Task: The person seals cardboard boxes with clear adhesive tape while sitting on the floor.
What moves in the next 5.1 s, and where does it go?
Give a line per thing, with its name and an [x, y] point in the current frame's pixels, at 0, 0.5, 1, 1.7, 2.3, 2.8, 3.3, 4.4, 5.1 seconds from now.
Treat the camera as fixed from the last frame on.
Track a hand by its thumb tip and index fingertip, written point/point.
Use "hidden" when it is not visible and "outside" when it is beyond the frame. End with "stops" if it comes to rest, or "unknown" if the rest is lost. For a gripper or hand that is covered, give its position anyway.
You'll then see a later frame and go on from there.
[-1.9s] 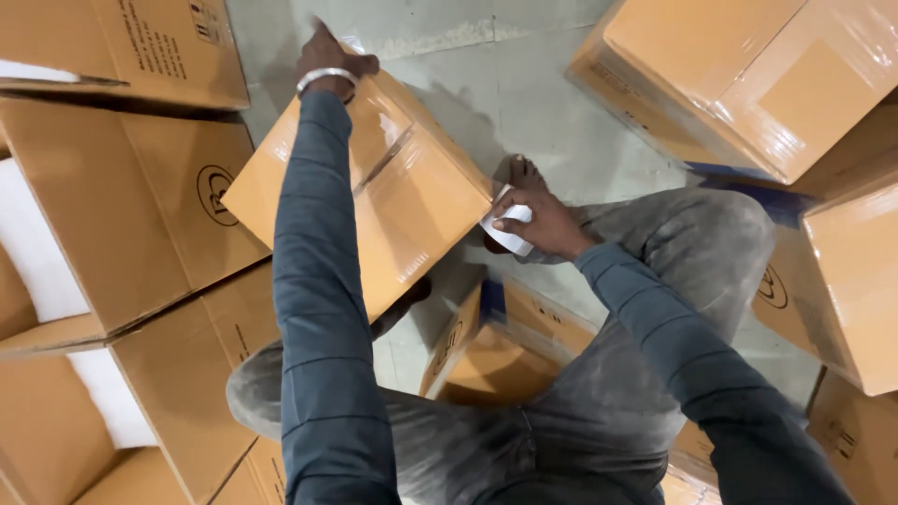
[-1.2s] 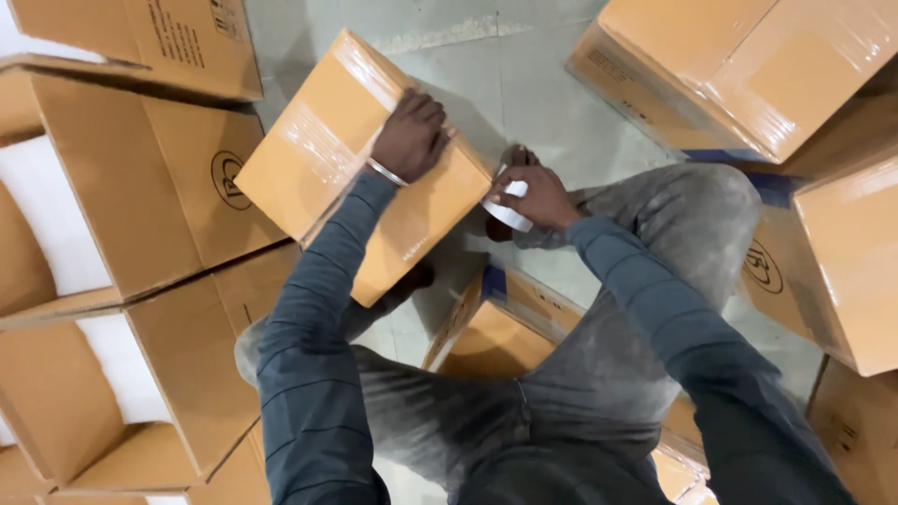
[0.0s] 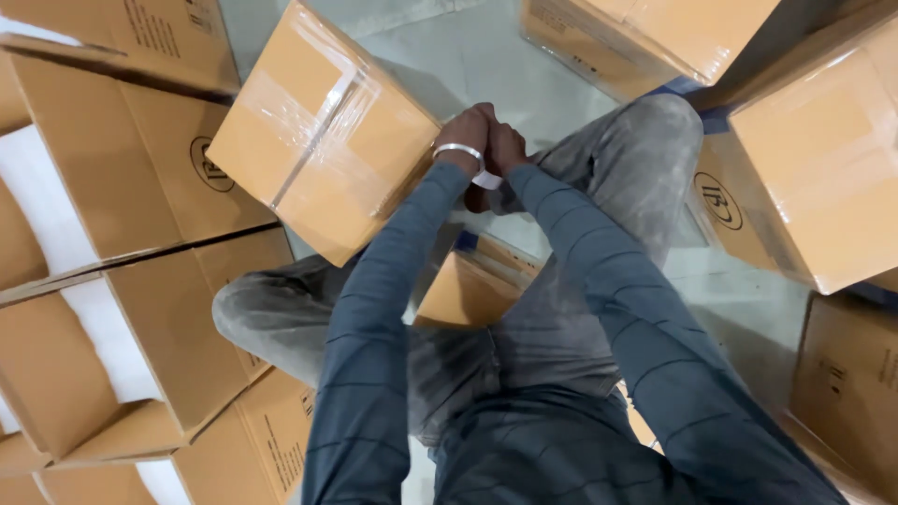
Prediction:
taped brown cardboard box: [326, 135] [326, 135] [326, 135] [319, 136] [329, 141] [334, 107] [303, 121] [353, 110] [369, 107]
roll of clear tape: [485, 174] [482, 178] [555, 62] [532, 59] [497, 81] [367, 168] [318, 189] [304, 212] [320, 209]
left hand: [476, 132]/[473, 131] [475, 127]/[471, 128] [477, 151]/[473, 121] [489, 181]/[498, 147] [302, 182]/[273, 208] [311, 161]/[285, 151] [284, 158]/[284, 158] [255, 171]/[287, 140] [264, 134]/[272, 140]
right hand: [474, 145]/[478, 116] [473, 144]/[470, 137] [555, 57]/[557, 56] [526, 48]/[534, 48] [489, 74]/[496, 68] [359, 148]/[360, 147] [304, 209]/[281, 140] [299, 223]/[287, 186] [319, 226]/[304, 184]

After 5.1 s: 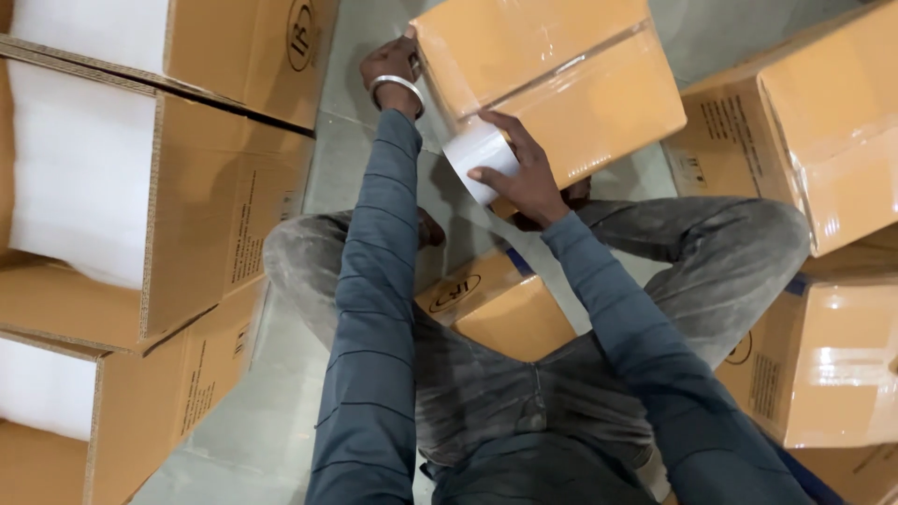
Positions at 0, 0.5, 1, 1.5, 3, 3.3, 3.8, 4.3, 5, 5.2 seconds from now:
taped brown cardboard box: [547, 81] [543, 82] [545, 81] [553, 58] [572, 90] stops
roll of clear tape: [481, 160] [509, 240] [510, 237] [503, 216] [509, 222] [514, 212] [651, 86] [638, 105] stops
left hand: [409, 30]/[407, 41] [409, 31]/[406, 37] [402, 46]/[417, 40] [434, 31]/[402, 17] [531, 172]/[526, 173] [530, 164]/[526, 164] [517, 164]/[520, 161] [482, 109]/[478, 117] [504, 154]/[491, 127] [483, 131]/[466, 115]
right hand: [470, 178]/[480, 124] [500, 234]/[504, 230] [497, 229]/[500, 229] [492, 208]/[496, 207] [514, 184]/[512, 175] [525, 182]/[526, 172] [615, 96]/[618, 92] [589, 122]/[596, 118] stops

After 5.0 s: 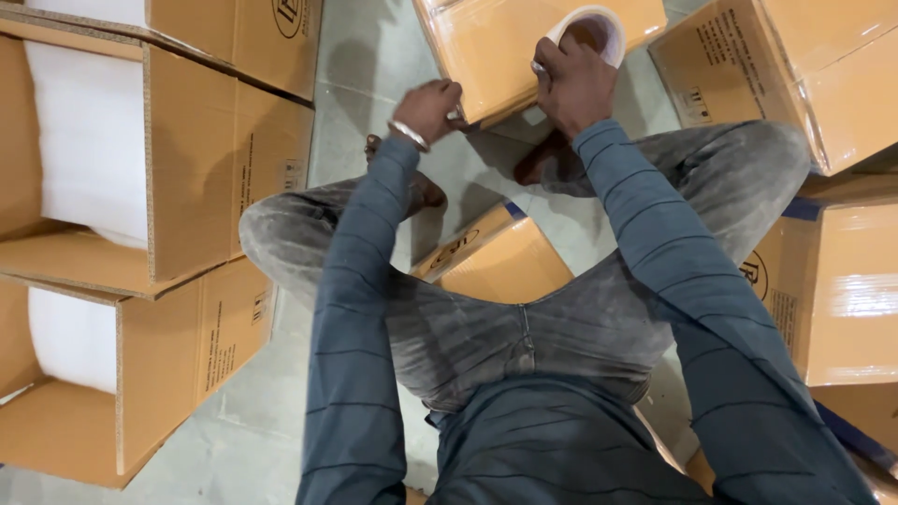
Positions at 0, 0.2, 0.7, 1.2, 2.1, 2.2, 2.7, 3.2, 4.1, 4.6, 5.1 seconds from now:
taped brown cardboard box: [522, 49] [522, 49] [522, 49] [522, 49] [510, 19] [504, 16] [532, 19] [534, 14] outside outside outside
roll of clear tape: [584, 43] [584, 50] [581, 45] [578, 40] [655, 118] [662, 118] [660, 122] [648, 116] [607, 95] [666, 92] [616, 125]
left hand: [468, 117]/[452, 90] [448, 96]/[430, 81] [492, 121]/[458, 131] [478, 139]/[466, 146] [507, 103]/[466, 48] [468, 86]/[432, 53] [424, 78]/[420, 61] [428, 75]/[446, 87] [471, 78]/[418, 66] [459, 67]/[402, 54] [620, 104]/[615, 79]
right hand: [537, 68]/[543, 61] [540, 73]/[543, 66] [535, 71]/[539, 64] [535, 65]/[539, 59] [634, 123]/[643, 118] [648, 119]/[657, 117] [661, 112]/[666, 113] [647, 106]/[652, 109] [607, 95]/[610, 98] [694, 81]/[685, 81] [630, 90]/[617, 85]

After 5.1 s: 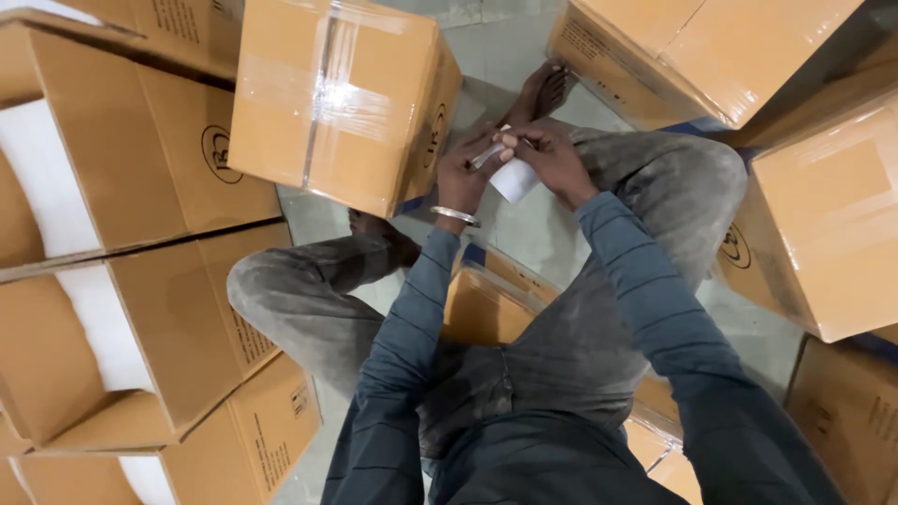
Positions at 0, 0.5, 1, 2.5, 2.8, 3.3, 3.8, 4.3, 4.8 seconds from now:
taped brown cardboard box: [341, 105] [341, 105] [341, 105] [361, 109] [342, 108] [327, 112] [340, 107] [350, 111] [349, 113]
roll of clear tape: [514, 171] [508, 75] [488, 77] [480, 86] [471, 59] [347, 8] [415, 46] [431, 61] [480, 123]
left hand: [508, 153]/[498, 131] [494, 35]/[477, 49] [421, 9]/[396, 12] [363, 14]/outside [287, 116]/[230, 96] [413, 96]/[388, 61] [398, 79]/[377, 50] stops
right hand: [509, 141]/[500, 137] [492, 124]/[548, 42] [499, 73]/[499, 55] [494, 69]/[501, 56] [466, 72]/[502, 48] [354, 8]/outside [422, 36]/[423, 20] [444, 65]/[447, 34] [495, 117]/[492, 96]

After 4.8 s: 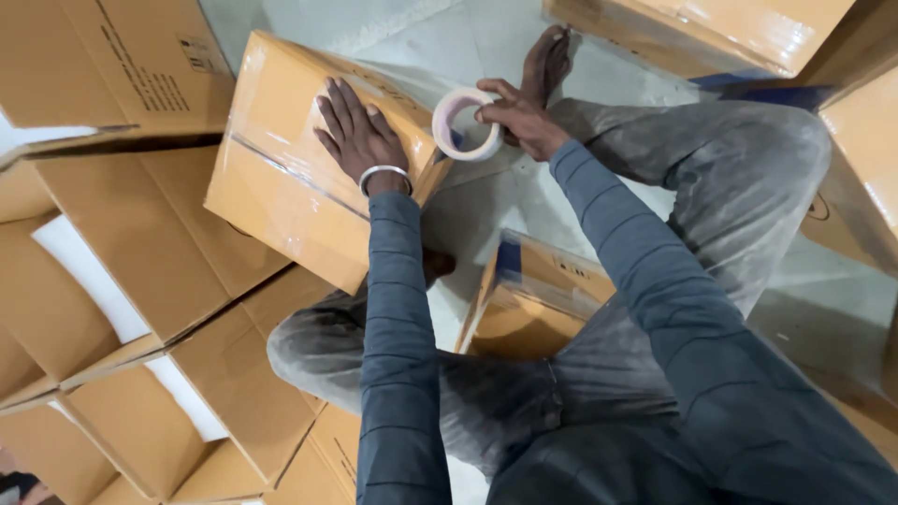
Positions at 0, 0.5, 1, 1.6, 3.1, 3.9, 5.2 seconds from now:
taped brown cardboard box: [326, 157] [327, 155] [327, 153] [338, 160] [310, 167] [295, 170] [313, 159]
roll of clear tape: [467, 125] [474, 149] [464, 172] [461, 188] [315, 41] [445, 164] [437, 209]
left hand: [369, 104]/[340, 75] [372, 102]/[342, 73] [371, 99]/[342, 70] [339, 52]/[325, 59] [317, 208]/[264, 194] [325, 120]/[292, 97] [390, 134]/[380, 124]
right hand: [481, 116]/[474, 89] [485, 138]/[472, 128] [475, 159]/[465, 140] [466, 173]/[464, 148] [323, 26]/[337, 3] [455, 153]/[449, 114] [444, 202]/[449, 161]

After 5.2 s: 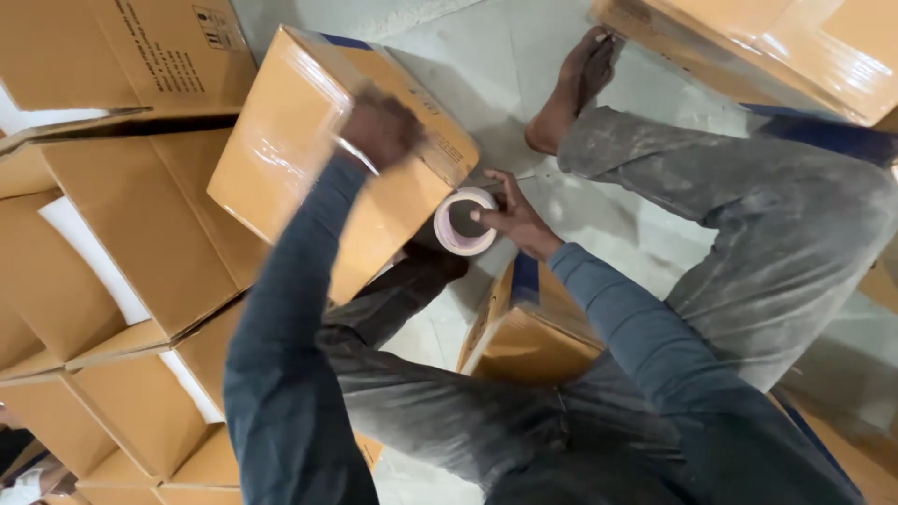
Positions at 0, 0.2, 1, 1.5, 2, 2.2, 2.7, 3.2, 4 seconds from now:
taped brown cardboard box: [340, 157] [344, 160] [329, 156] [316, 167] [322, 165] [327, 167] [331, 157] [340, 155] [351, 164]
roll of clear tape: [466, 222] [466, 222] [463, 222] [429, 110] [338, 44] [363, 60] [475, 185] [467, 211] [456, 229]
left hand: [425, 140]/[414, 127] [349, 33]/[318, 32] [365, 180]/[329, 156] [345, 241]/[300, 256] [365, 112]/[322, 83] [358, 109]/[318, 85] [352, 94]/[314, 70] [354, 96]/[320, 71] [352, 41]/[320, 37]
right hand: [475, 216]/[483, 171] [473, 216]/[484, 170] [474, 210]/[491, 179] [433, 106]/[455, 85] [344, 39]/[350, 24] [381, 44]/[376, 40] [492, 178]/[493, 140] [479, 207]/[478, 171] [458, 220]/[474, 174]

